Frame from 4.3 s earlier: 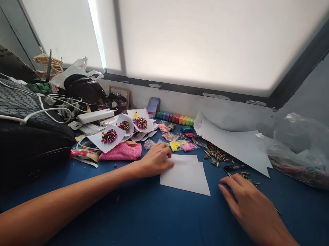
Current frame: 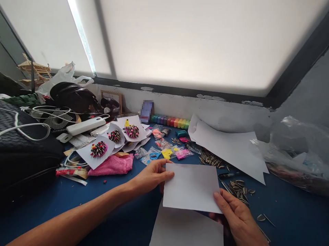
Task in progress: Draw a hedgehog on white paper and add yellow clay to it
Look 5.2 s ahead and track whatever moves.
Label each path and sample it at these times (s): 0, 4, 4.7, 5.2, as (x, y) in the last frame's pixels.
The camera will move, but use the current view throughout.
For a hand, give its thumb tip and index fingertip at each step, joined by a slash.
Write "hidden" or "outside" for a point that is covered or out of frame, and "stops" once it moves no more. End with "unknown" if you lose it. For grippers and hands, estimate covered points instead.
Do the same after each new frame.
smaller white paper sheet: (191, 187) (168, 134) (169, 136) (169, 136)
left hand: (179, 172)/(176, 168) (179, 144)/(183, 139) (207, 136)/(207, 138) unknown
right hand: (211, 189)/(202, 194) (214, 197)/(208, 193) (226, 190)/(220, 188) (222, 169)/(218, 162)

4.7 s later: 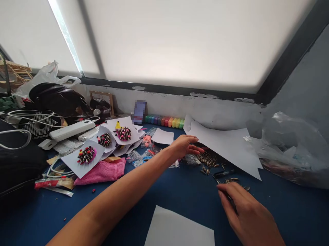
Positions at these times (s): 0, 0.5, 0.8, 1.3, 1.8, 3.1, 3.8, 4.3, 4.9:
pile of sunflower seeds: (208, 162) (208, 162) (208, 162) (208, 162) (212, 163) (218, 180) (218, 180) (218, 180) (205, 177)
small bag of black clay: (192, 159) (192, 159) hidden hidden hidden (198, 180) (191, 174) (187, 174) (187, 174)
right hand: (221, 190)/(216, 188) (218, 168)/(214, 161) (206, 158)/(208, 149) (203, 164)/(206, 155) (207, 176)/(205, 167) (234, 198)/(236, 203) (244, 197)/(244, 205) (211, 179)/(212, 172) (209, 170)/(209, 160)

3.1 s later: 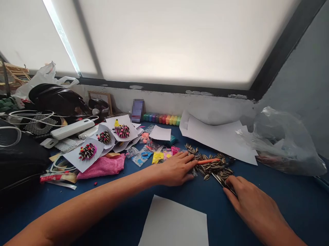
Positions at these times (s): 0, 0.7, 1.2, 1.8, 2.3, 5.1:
orange sculpting tool: (208, 161) (208, 161) (207, 165) hidden hidden (243, 177)
thin metal rod: (220, 182) hidden hidden hidden hidden (237, 191)
pile of sunflower seeds: (212, 167) (212, 167) (212, 167) (197, 166) (205, 167) (210, 171)
small bag of black clay: (192, 171) (186, 165) (183, 166) stops
left hand: (195, 178)/(202, 164) (180, 171)/(187, 159) (175, 172)/(179, 160) (175, 172)/(178, 160) (175, 172)/(179, 161) (174, 172)/(177, 158)
right hand: (225, 186)/(227, 190) (234, 184)/(235, 191) (205, 171)/(206, 164) (203, 162)/(203, 153) (226, 170)/(216, 171) (256, 199)/(250, 203)

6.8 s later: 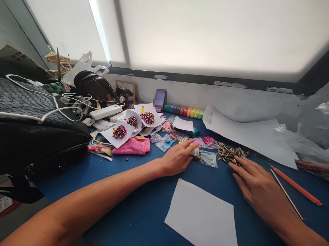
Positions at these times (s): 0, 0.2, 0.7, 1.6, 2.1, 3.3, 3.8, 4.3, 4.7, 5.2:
white paper sheet: (203, 215) (203, 215) (203, 215) (203, 215) (203, 215) (203, 215) (204, 222) (212, 201) stops
pile of sunflower seeds: (231, 154) (234, 161) stops
small bag of black clay: (205, 158) (206, 159) (207, 161) (209, 156) (205, 150) (204, 151) (199, 153) stops
small bag of yellow clay: (181, 143) (183, 144) (200, 154) (186, 144) (179, 139) stops
left hand: (190, 156)/(200, 146) (192, 158)/(199, 157) (192, 155)/(195, 156) (201, 157)/(201, 158) (176, 144)/(175, 138) (199, 154)/(205, 158) (194, 195)/(193, 187) (200, 174)/(203, 173) (211, 197)/(217, 188) (211, 198)/(212, 185)
right hand: (236, 172)/(228, 163) (221, 176)/(213, 161) (220, 176)/(213, 163) (217, 177)/(212, 165) (218, 177)/(212, 166) (234, 175)/(228, 171) (222, 198)/(233, 207) (231, 186)/(238, 197) (245, 178)/(241, 183) (221, 173)/(221, 161)

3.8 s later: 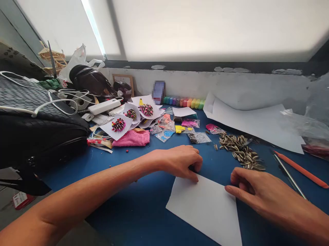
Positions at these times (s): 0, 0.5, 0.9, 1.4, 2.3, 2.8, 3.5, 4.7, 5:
white paper sheet: (206, 207) (213, 187) stops
left hand: (196, 182)/(195, 175) (201, 163)/(205, 161) (212, 183)/(219, 176) (213, 185)/(214, 172) (204, 157)/(205, 161) (199, 145)/(197, 150) (212, 140)/(204, 145) (238, 153)/(230, 163) (207, 141)/(197, 148)
right hand: (224, 185)/(236, 193) (234, 173)/(241, 184) (249, 164)/(244, 171) (224, 161)/(224, 150) (227, 164)/(229, 170) (239, 159)/(233, 158) (232, 163)/(233, 167) (232, 158)/(234, 157) (235, 158)/(236, 160)

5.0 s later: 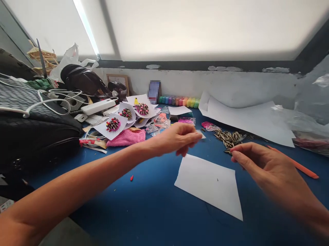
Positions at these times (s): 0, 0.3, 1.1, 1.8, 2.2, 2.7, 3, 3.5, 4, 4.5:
white paper sheet: (211, 183) (211, 183) (211, 183) (209, 182) (202, 177) (204, 177) (212, 178) stops
black marker pen: (240, 139) (240, 139) (240, 139) (240, 139) (240, 139) (240, 139) (240, 139) (240, 139) (245, 138) (251, 136)
left hand: (202, 135)/(192, 143) (174, 149)/(162, 150) (179, 154)/(183, 159) (203, 183)/(209, 167) (199, 181)/(196, 154) (201, 193)/(201, 162) (199, 184)/(196, 151) (203, 196)/(205, 164) stops
right hand: (230, 152)/(231, 154) (220, 170)/(222, 177) (202, 185)/(204, 192) (211, 167)/(204, 165) (209, 172)/(203, 160) (208, 171)/(203, 158) (208, 170)/(204, 157) (240, 157)/(236, 149) unknown

